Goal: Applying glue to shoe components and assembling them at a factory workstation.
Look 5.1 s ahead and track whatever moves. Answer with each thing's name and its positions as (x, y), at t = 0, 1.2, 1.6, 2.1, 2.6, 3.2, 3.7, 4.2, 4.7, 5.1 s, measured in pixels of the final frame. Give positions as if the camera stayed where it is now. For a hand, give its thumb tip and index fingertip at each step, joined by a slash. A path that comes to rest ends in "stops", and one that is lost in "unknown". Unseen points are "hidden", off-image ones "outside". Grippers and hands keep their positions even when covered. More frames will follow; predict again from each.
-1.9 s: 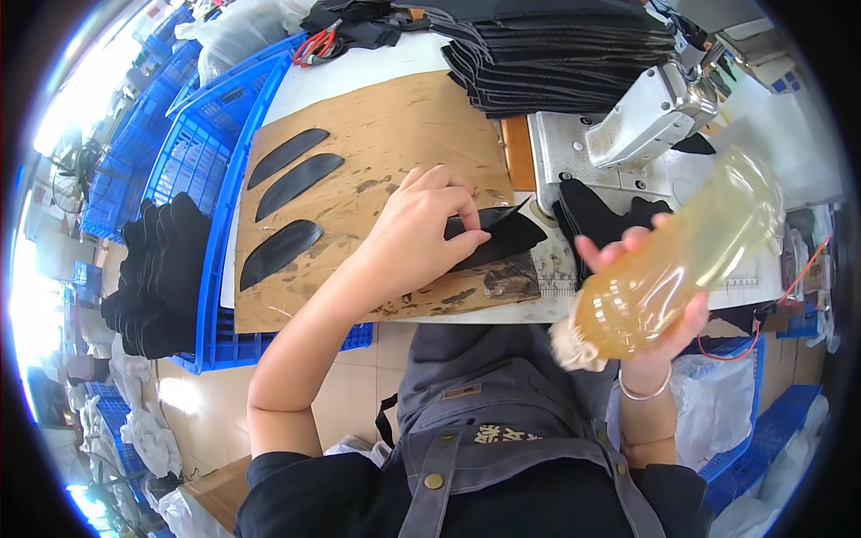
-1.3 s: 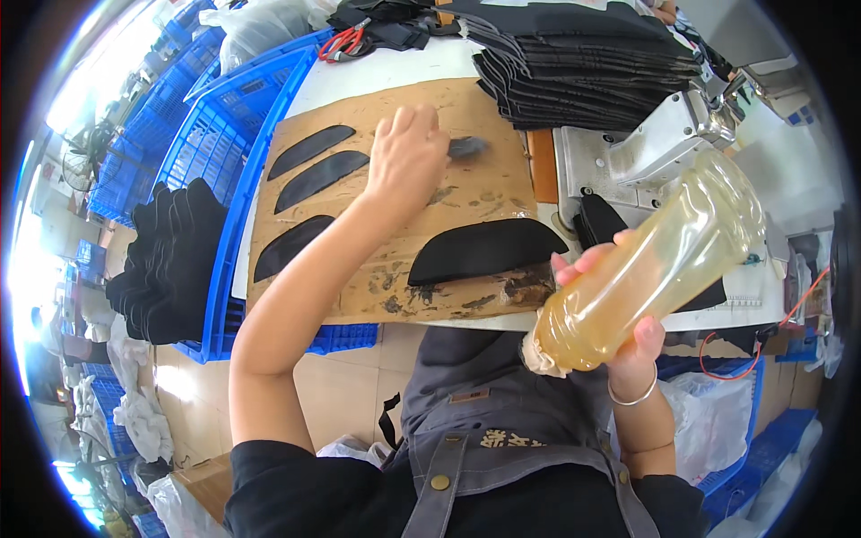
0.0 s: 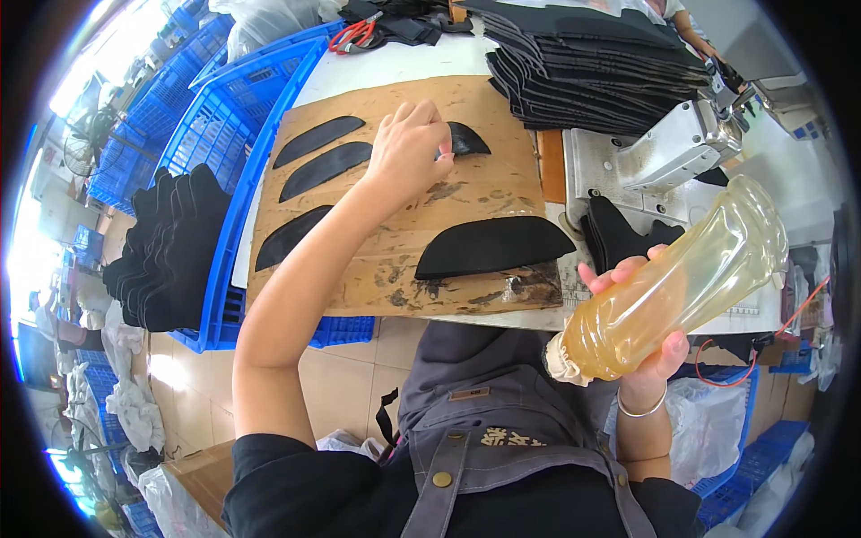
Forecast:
clear bottle of yellow glue: (673, 289) (461, 133) (533, 125) (580, 157) (631, 164) (785, 319) (792, 303) (797, 293) stops
black half-moon fabric piece: (455, 137) (435, 151) stops
left hand: (444, 158)/(439, 150) (420, 296)/(422, 273) (420, 294)/(425, 272) (412, 291)/(423, 275) (407, 289)/(417, 274) (460, 271)/(468, 249) (478, 248)/(490, 221) (484, 243)/(496, 216) (477, 232)/(491, 211) (471, 231)/(484, 210)
right hand: (687, 336)/(644, 240) (406, 229)/(437, 142) (480, 212)/(505, 135) (520, 209)/(556, 119) (558, 238)/(605, 164) (800, 330)/(803, 306) (791, 295)/(793, 284) (751, 291)/(760, 278) unknown

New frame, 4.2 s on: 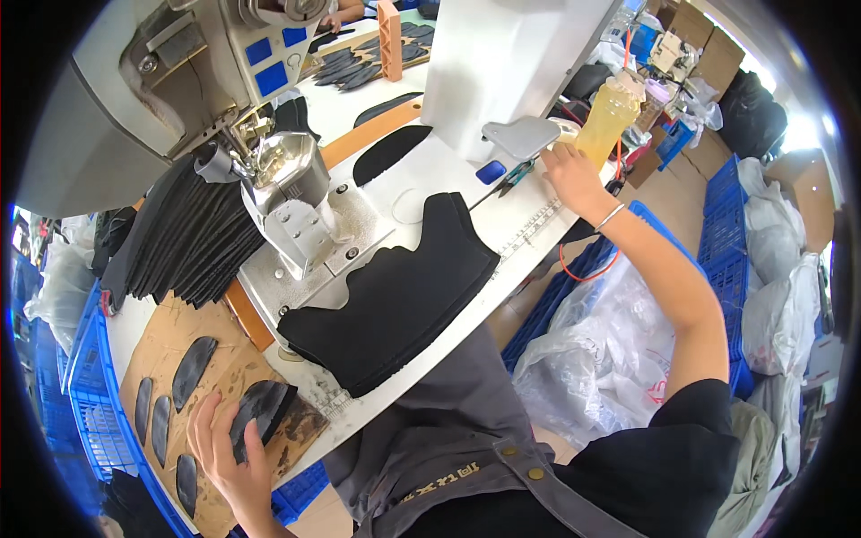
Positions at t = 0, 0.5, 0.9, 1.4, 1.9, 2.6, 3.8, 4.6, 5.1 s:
black half-moon fabric piece: (261, 412) (261, 412) (261, 412) (261, 412) (261, 412) (250, 415) (305, 343) (326, 324) (415, 320)
left hand: (246, 430)/(232, 412) (231, 433)/(222, 417) (231, 433)/(222, 417) (264, 437)/(241, 433) (308, 413)/(281, 382) (248, 411)/(228, 415) (263, 470)/(203, 468) (257, 366)/(237, 369) (377, 368)/(354, 367)
right hand: (549, 176)/(548, 157) (643, 71)/(642, 57) (633, 62)/(627, 52) (595, 175)/(597, 146) (368, 410)/(336, 407) (316, 427)/(290, 416) (391, 385)/(348, 377) (426, 345)/(421, 302) (466, 270)/(444, 249)

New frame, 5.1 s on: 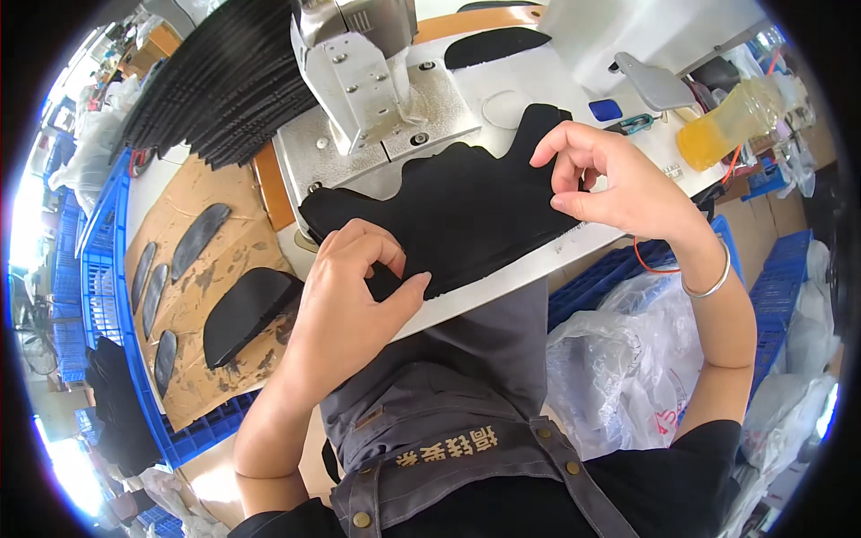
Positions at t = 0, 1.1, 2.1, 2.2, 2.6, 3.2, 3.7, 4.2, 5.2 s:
black half-moon fabric piece: (478, 242) (469, 237) (465, 248) (460, 247) (464, 243) stops
right hand: (560, 205)/(542, 170) (542, 208)/(529, 177) (536, 236)/(523, 179) (527, 245)/(516, 174) (533, 231)/(518, 170) (537, 218)/(522, 178) stops

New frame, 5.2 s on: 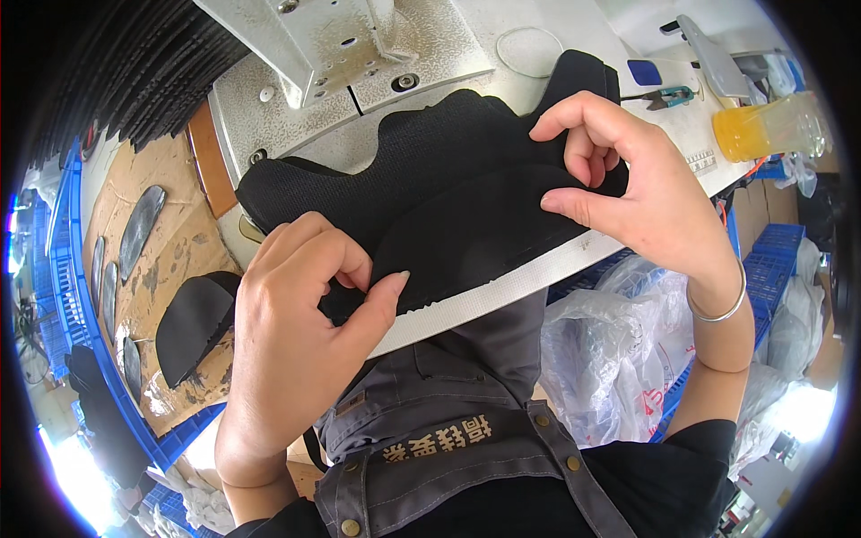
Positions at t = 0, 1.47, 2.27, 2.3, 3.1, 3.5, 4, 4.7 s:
black half-moon fabric piece: (465, 231) (471, 237) (472, 235) (471, 235) (525, 208) (535, 207) (526, 206) (529, 221)
left hand: (383, 288)/(344, 289) (384, 270)/(364, 272) (384, 270)/(362, 270) (384, 271)/(361, 272) (479, 336)/(507, 221) (486, 332)/(508, 224) (484, 327)/(519, 233) (496, 325)/(522, 201)
right hand: (560, 208)/(546, 148) (545, 235)/(523, 95) (546, 235)/(523, 97) (545, 235)/(522, 98) (566, 187)/(535, 122) (566, 180)/(542, 117) (565, 187)/(552, 132) (567, 192)/(561, 132)

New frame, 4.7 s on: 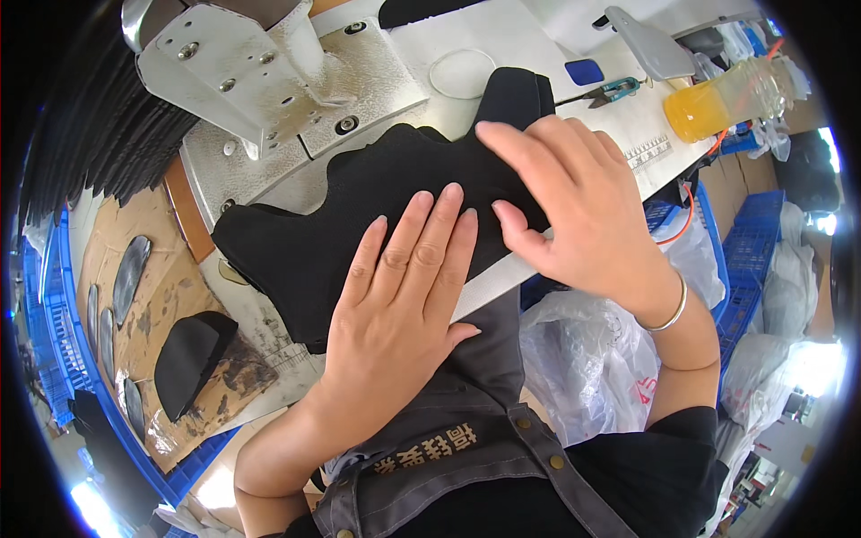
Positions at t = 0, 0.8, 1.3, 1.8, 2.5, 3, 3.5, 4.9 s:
black half-moon fabric piece: (478, 235) (478, 235) (478, 235) (478, 235) (478, 235) (423, 246) (238, 402) (135, 24)
large black scalloped shoe upper: (383, 208) (383, 208) (383, 208) (383, 208) (401, 201) (403, 200) (226, 327) (141, 33)
left hand: (461, 338)/(464, 220) (499, 317)/(524, 206) (481, 325)/(522, 208) (509, 321)/(541, 205) (463, 321)/(440, 199) (444, 355)/(353, 238) (152, 450)/(123, 395) (160, 249)/(155, 241)
right hand: (509, 204)/(489, 151) (550, 181)/(546, 145) (548, 181)/(543, 148) (547, 180)/(544, 147) (523, 181)/(545, 114) (528, 157)/(540, 108) (351, 329)/(314, 206) (430, 301)/(409, 282)

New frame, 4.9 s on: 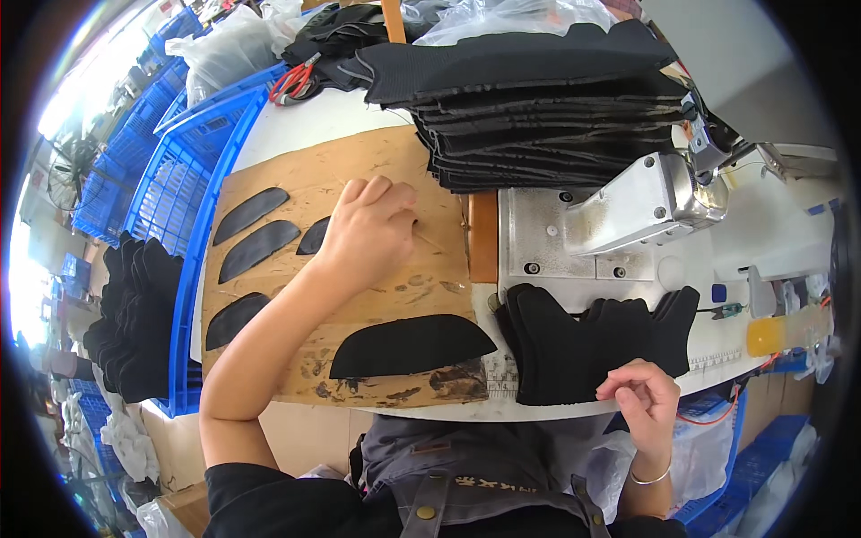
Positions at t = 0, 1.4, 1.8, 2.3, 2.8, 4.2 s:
black half-moon fabric piece: (330, 233) (610, 351) (603, 341) (615, 374) (613, 368) (607, 373)
left hand: (406, 231)/(409, 222) (562, 356)/(563, 333) (561, 370)/(552, 310) (603, 395)/(582, 365) (596, 379)/(571, 373) (590, 388)/(573, 377)
right hand: (616, 391)/(611, 376) (656, 392)/(661, 358) (659, 395)/(664, 349) (647, 406)/(657, 365) (634, 382)/(644, 348) (626, 387)/(648, 350)

